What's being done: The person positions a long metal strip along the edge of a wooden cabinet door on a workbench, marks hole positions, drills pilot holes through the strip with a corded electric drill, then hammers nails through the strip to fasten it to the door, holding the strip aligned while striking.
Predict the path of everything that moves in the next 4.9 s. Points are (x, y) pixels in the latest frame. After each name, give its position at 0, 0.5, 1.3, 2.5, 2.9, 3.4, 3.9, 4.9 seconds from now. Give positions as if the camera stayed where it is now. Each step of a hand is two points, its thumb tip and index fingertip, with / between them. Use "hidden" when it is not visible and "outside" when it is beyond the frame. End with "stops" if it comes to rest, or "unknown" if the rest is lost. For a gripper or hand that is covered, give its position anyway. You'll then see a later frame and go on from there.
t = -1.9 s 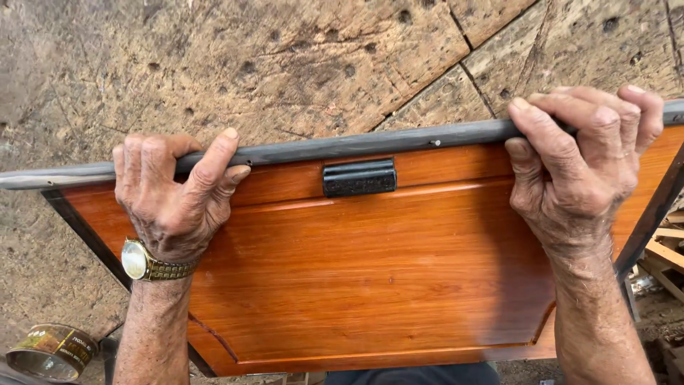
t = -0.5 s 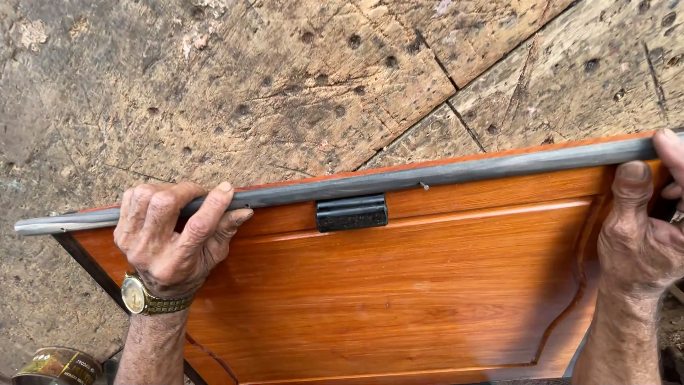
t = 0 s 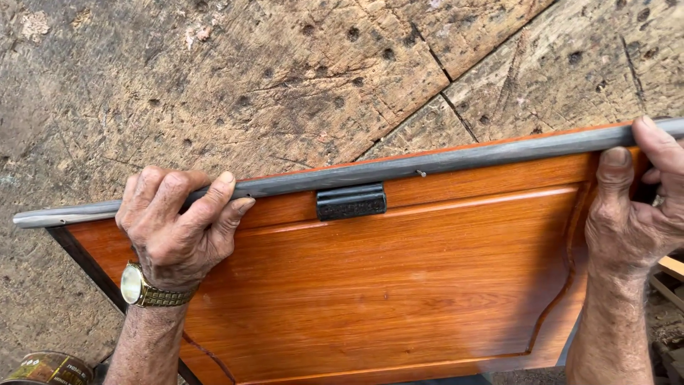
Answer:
black claw hammer: hidden outside (454, 318) (512, 357) outside (422, 248) (440, 282) (480, 286)
left hand: (252, 197)/(231, 182) (226, 223)/(206, 203) (214, 223)/(203, 212) (200, 227)/(187, 218) (196, 223)/(182, 210) (190, 224)/(176, 214) (189, 226)/(175, 216) (52, 369)/(16, 384)
right hand: (610, 164)/(642, 140) outside (448, 375)/(482, 347) (456, 375)/(478, 364) outside (435, 308)/(440, 283) (444, 315)/(447, 301) (428, 304)/(464, 277)

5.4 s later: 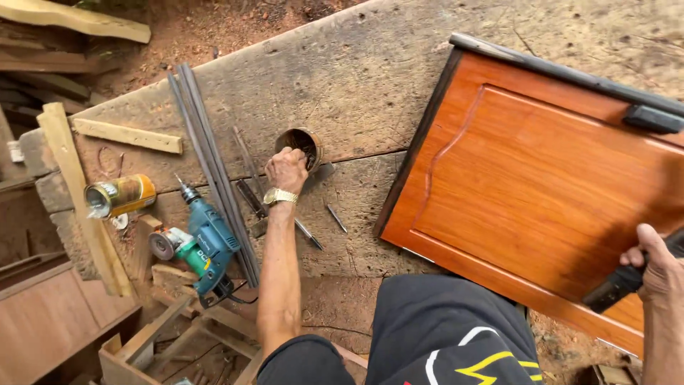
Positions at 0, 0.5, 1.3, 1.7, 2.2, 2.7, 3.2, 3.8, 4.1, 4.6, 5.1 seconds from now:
black claw hammer: (639, 273) (672, 288) outside outside outside outside outside outside outside outside outside
long gray edge strip: (598, 83) (598, 83) (598, 83) (598, 83) outside outside outside outside outside outside outside
small metal nail: hidden (280, 158) (626, 151) (660, 143) (651, 147) (662, 151) (674, 156) stops
left hand: (303, 161)/(301, 157) (278, 155)/(279, 155) (637, 156)/(635, 141) (676, 143)/(683, 132) (665, 143)/(670, 138) (651, 146)/(670, 144) (624, 129)/(633, 101) (608, 128)/(627, 101) (609, 125)/(626, 102) (610, 127)/(622, 105) (609, 128)/(619, 107)

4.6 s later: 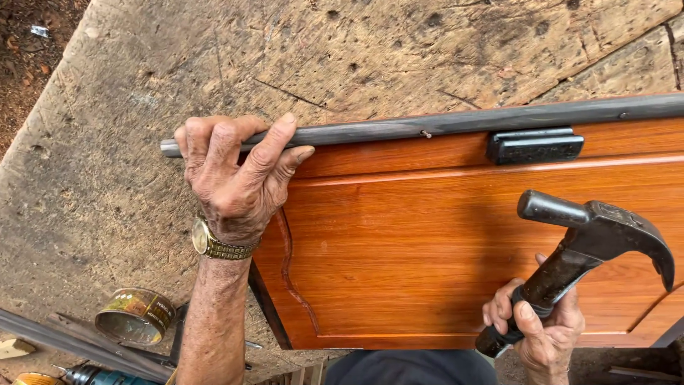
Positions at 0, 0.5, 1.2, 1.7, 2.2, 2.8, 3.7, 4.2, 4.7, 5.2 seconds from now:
black claw hammer: (562, 267) (558, 273) (551, 277) (512, 255) outside (477, 219) (478, 264) (477, 269) (496, 314) (450, 295)
long gray edge strip: (486, 120) (494, 128) (487, 152) (506, 178) (492, 187) (479, 208) (444, 220) (213, 371) stops
left hand: (313, 146)/(294, 116) (314, 149)/(293, 121) (300, 154)/(275, 133) (296, 147)/(272, 130) (298, 147)/(273, 128) (294, 149)/(270, 130) (297, 152)/(275, 132) (275, 156)/(219, 140) (161, 328)/(138, 324) (165, 308)/(162, 309)
right hand: (523, 299)/(544, 254) (519, 303)/(540, 258) (499, 331)/(556, 294) (479, 332)/(518, 314) (485, 374)/(520, 366) (471, 311)/(494, 271) (449, 296)/(461, 274) (443, 305)/(463, 273) (460, 287)/(490, 294) (422, 315)/(446, 310)

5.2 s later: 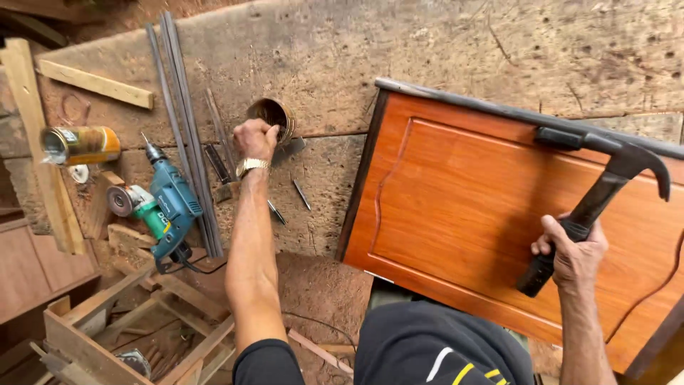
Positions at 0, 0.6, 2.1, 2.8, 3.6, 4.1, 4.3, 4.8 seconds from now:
black claw hammer: (596, 201) (620, 231) (474, 217) (474, 221) (475, 222) (478, 222) (479, 220) (459, 163)
long gray edge strip: (550, 122) (550, 122) (496, 121) (469, 116) (464, 116) (464, 113) (463, 113) (477, 116)
small metal nail: (277, 126) (391, 105) (433, 140) stops
left hand: (273, 129)/(269, 128) (389, 110)/(389, 105) (423, 120)/(424, 106) (412, 122)/(412, 112) (411, 122)/(411, 114) (412, 120)/(413, 109) (411, 119)/(413, 110) (406, 124)/(407, 116)
right hand: (550, 218)/(566, 222) (572, 234)/(581, 248) (448, 231)/(458, 224) (444, 238)/(457, 230) (446, 238)/(459, 229) (450, 238)/(462, 227) (450, 237)/(462, 226) (449, 201)/(466, 171)

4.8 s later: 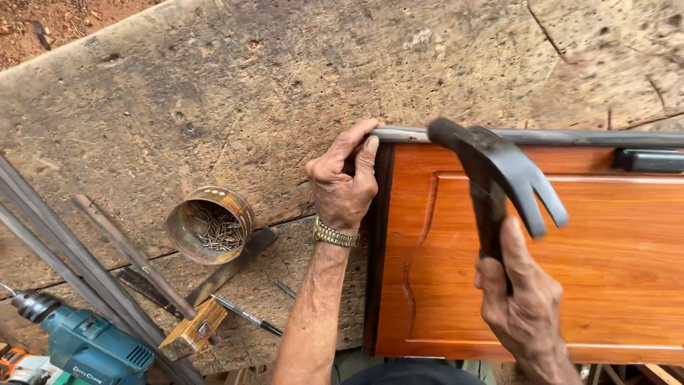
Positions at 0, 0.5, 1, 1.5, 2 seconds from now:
black claw hammer: (492, 192) (477, 194) (522, 224) (601, 298) (517, 185)
long gray edge strip: (556, 138) (603, 150) (607, 161) (610, 168) (652, 123)
left hand: (374, 137)/(372, 121) (380, 136)/(377, 118) (380, 134)/(380, 117) (384, 129)/(385, 112) (388, 83)/(387, 63)
right hand: (489, 262)/(519, 223) (492, 269)/(509, 239) (486, 291)/(502, 253) (494, 273)/(520, 236) (511, 251)/(531, 213)

